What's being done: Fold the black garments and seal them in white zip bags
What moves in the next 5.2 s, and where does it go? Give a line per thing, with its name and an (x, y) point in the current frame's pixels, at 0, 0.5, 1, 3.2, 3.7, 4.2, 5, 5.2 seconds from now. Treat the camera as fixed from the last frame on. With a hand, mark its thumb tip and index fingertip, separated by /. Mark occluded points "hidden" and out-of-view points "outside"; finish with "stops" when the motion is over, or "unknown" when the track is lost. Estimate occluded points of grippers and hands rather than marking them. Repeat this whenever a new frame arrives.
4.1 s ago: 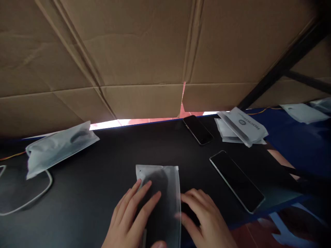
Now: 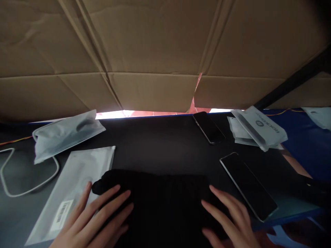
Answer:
black garment: (163, 208) (159, 200) (155, 193) (176, 194) (164, 200) (164, 200) (156, 194) (160, 194)
white zip bag with barcode label: (75, 191) (75, 191) (75, 191) (75, 191) (75, 191) (103, 187) (111, 193) (110, 183)

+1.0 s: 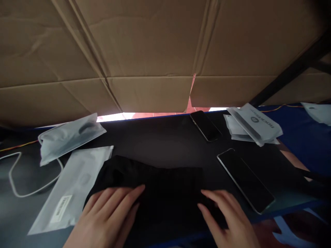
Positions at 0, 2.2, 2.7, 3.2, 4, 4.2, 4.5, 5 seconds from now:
black garment: (155, 189) (173, 188) (163, 195) (163, 195) (155, 191) (159, 190) (170, 183) (161, 191)
white zip bag with barcode label: (73, 187) (73, 187) (73, 187) (105, 184) (113, 186) (112, 179) (117, 175) (125, 182)
right hand: (204, 210)/(202, 197) (217, 192)/(209, 185) (200, 194)/(196, 181) (195, 197)/(191, 174) (162, 207)/(152, 199) (175, 198)/(155, 195) (194, 198)/(172, 176) (157, 203)/(148, 194)

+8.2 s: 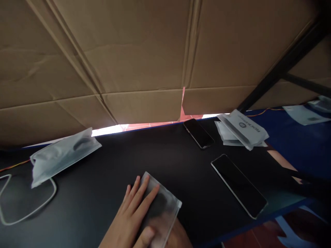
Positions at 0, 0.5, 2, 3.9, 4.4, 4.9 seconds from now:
black garment: (155, 215) (151, 239) (108, 215) (146, 201) (150, 215) hidden
white zip bag with barcode label: (154, 215) (149, 239) (105, 212) (147, 200) (149, 214) hidden
left hand: (152, 225)/(156, 191) (168, 178)/(170, 186) (123, 209)/(127, 180) unknown
right hand: (150, 226)/(142, 223) (173, 184)/(172, 191) (171, 219)/(163, 193) (169, 236)/(164, 232) (172, 213)/(169, 223) (183, 193)/(179, 189)

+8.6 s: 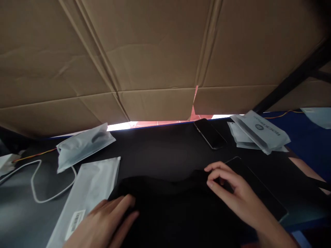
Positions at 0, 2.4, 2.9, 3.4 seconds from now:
black garment: (165, 212) (161, 193) (161, 191) (178, 196)
left hand: (131, 214)/(129, 214) (153, 211)/(165, 199) unknown
right hand: (208, 177)/(210, 185) (212, 196)/(210, 192) (215, 187)/(216, 193) (217, 187)/(220, 196)

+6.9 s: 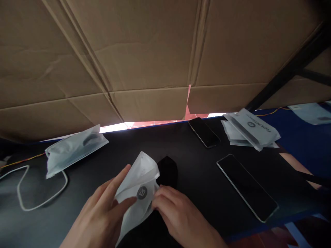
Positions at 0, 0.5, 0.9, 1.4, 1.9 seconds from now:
black garment: (158, 203) (158, 203) (154, 198) (159, 194) (163, 201)
white zip bag with barcode label: (133, 196) (118, 189) (113, 193) (129, 192) (145, 187)
left hand: (119, 206)/(134, 198) (112, 199)/(126, 177) (117, 195)/(133, 173) (137, 206)/(144, 184) (136, 200)/(143, 197)
right hand: (157, 208)/(149, 215) (162, 214)/(157, 218) (151, 223)/(147, 200) (156, 220)/(150, 205) (152, 224)/(157, 211)

